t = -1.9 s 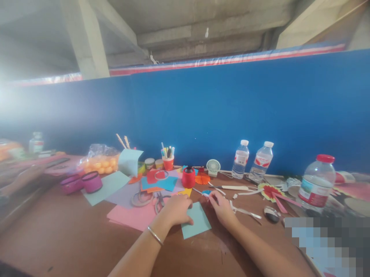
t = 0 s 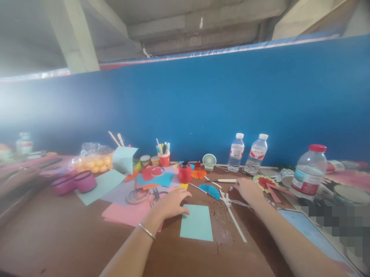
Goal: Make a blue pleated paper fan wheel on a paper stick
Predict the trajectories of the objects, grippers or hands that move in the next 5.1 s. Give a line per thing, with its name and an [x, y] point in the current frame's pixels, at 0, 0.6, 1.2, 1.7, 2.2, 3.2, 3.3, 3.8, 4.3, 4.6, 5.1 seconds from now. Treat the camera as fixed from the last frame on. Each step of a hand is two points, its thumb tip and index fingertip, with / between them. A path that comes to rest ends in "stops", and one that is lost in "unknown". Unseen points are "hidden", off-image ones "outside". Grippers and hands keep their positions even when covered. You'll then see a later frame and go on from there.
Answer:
light teal paper sheet: [196, 222] [209, 224] [209, 224] [209, 224] [209, 224] [209, 224] [218, 230] [216, 225] [216, 221] [215, 220] [213, 212]
smartphone: [312, 237] [312, 237] [312, 237] [312, 237] [321, 245] [302, 215] stops
left hand: [189, 216]/[192, 199] [189, 220]/[192, 205] [188, 219]/[192, 205] [196, 220]/[202, 208] [196, 219]/[203, 207] [199, 223]/[207, 207] [200, 225]/[209, 209] [205, 216]/[208, 211] [205, 214]/[212, 206] [204, 208]/[209, 211] [206, 213]/[208, 218]
right hand: [237, 185]/[238, 188] [235, 186]/[233, 186] [234, 179]/[231, 179] [246, 229]/[241, 222] [332, 270]/[351, 259] [242, 219]/[234, 211] [228, 220]/[220, 211] [225, 220]/[220, 211] [221, 213]/[217, 212] [219, 209]/[215, 213] [219, 210]/[213, 212]

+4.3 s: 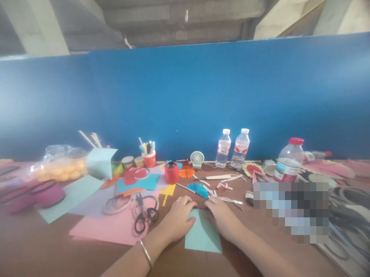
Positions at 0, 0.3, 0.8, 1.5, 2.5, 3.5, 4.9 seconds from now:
light teal paper sheet: [202, 231] [202, 228] [200, 219] [199, 208] [200, 203] [200, 204] [202, 208]
left hand: [193, 218]/[200, 208] [192, 211]/[197, 213] [194, 216]/[197, 221] [186, 220]/[190, 225] [192, 221]/[199, 219] [197, 223]/[201, 213] [197, 225]/[196, 220]
right hand: [209, 214]/[206, 213] [207, 210]/[203, 215] [207, 212]/[201, 215] [208, 211]/[207, 218] [205, 212]/[207, 220] [209, 213]/[205, 219] [219, 210]/[219, 216]

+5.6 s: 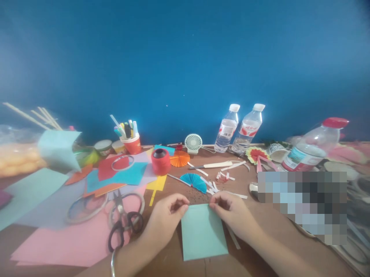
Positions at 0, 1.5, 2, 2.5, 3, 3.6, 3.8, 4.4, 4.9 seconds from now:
light teal paper sheet: [203, 232] [204, 243] [206, 243] [207, 242] [206, 243] [206, 242] [206, 241] [204, 242] [209, 250]
left hand: [186, 207]/[189, 208] [182, 227]/[190, 221] [196, 236]/[198, 214] [194, 235]/[198, 212] [196, 233]/[200, 212] [196, 233]/[199, 212] [196, 232]/[199, 212] [188, 227]/[187, 222] [194, 223]/[195, 226]
right hand: [212, 204]/[212, 208] [208, 211]/[206, 214] [209, 215]/[209, 219] [210, 215]/[214, 224] [212, 214]/[213, 223] [223, 208]/[217, 213] [220, 213]/[207, 211] [211, 217]/[205, 218] [209, 221]/[207, 224]

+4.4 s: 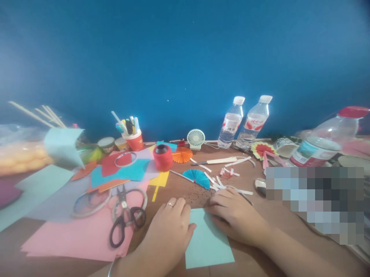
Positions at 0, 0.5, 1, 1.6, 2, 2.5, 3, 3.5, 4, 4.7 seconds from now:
light teal paper sheet: [208, 238] [213, 246] [209, 243] [210, 248] [213, 240] [213, 241] [208, 241] [206, 239] [203, 240] [208, 239]
left hand: [191, 223]/[189, 217] [196, 219]/[197, 222] [191, 210]/[200, 216] [201, 218]/[201, 222] [196, 211]/[200, 207] [199, 214]/[204, 218] [199, 213]/[198, 217] [195, 210]/[195, 215] [193, 212]/[195, 220] [192, 209]/[196, 213]
right hand: [214, 213]/[208, 214] [213, 217]/[210, 220] [207, 212]/[208, 221] [206, 215]/[206, 224] [211, 210]/[211, 219] [212, 211]/[212, 219] [211, 211]/[211, 219] [219, 201]/[216, 200] [214, 208]/[213, 214] [217, 207]/[213, 213]

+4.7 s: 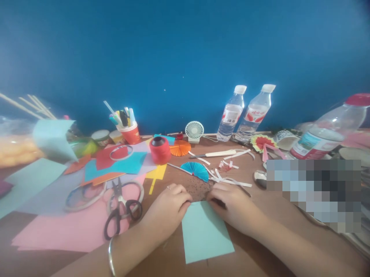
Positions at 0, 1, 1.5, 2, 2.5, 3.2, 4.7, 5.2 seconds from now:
left hand: [189, 201]/[193, 205] [178, 216]/[184, 219] [182, 223]/[183, 225] [188, 210]/[182, 214] [190, 205]/[192, 207] [183, 205]/[189, 208] [184, 225]/[191, 221] [185, 216]/[192, 217]
right hand: [215, 199]/[211, 205] [210, 201]/[208, 207] [208, 205]/[208, 209] [219, 205]/[223, 211] [214, 202]/[213, 207] [216, 201]/[214, 207] [217, 210]/[216, 215] [219, 207]/[213, 205]

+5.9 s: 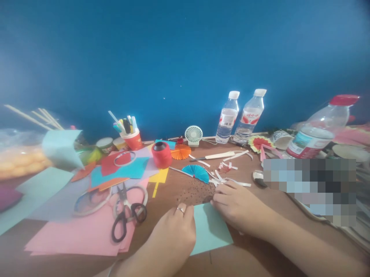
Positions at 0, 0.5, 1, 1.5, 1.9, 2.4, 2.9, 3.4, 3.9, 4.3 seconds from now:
left hand: [183, 226]/[191, 218] [197, 233]/[195, 213] [188, 207]/[185, 212] [185, 213]/[189, 214] [179, 220]/[186, 224] [182, 225]/[184, 231] [176, 228]/[176, 238] [184, 208]/[187, 216] [187, 210]/[189, 213] [180, 226]/[192, 220]
right hand: [219, 204]/[222, 211] [215, 207]/[220, 211] [211, 202]/[214, 206] [211, 201]/[213, 207] [214, 206]/[216, 214] [214, 210]/[203, 210] [230, 203]/[223, 210] [217, 206]/[212, 210] [214, 205]/[211, 212] [216, 212]/[212, 219]

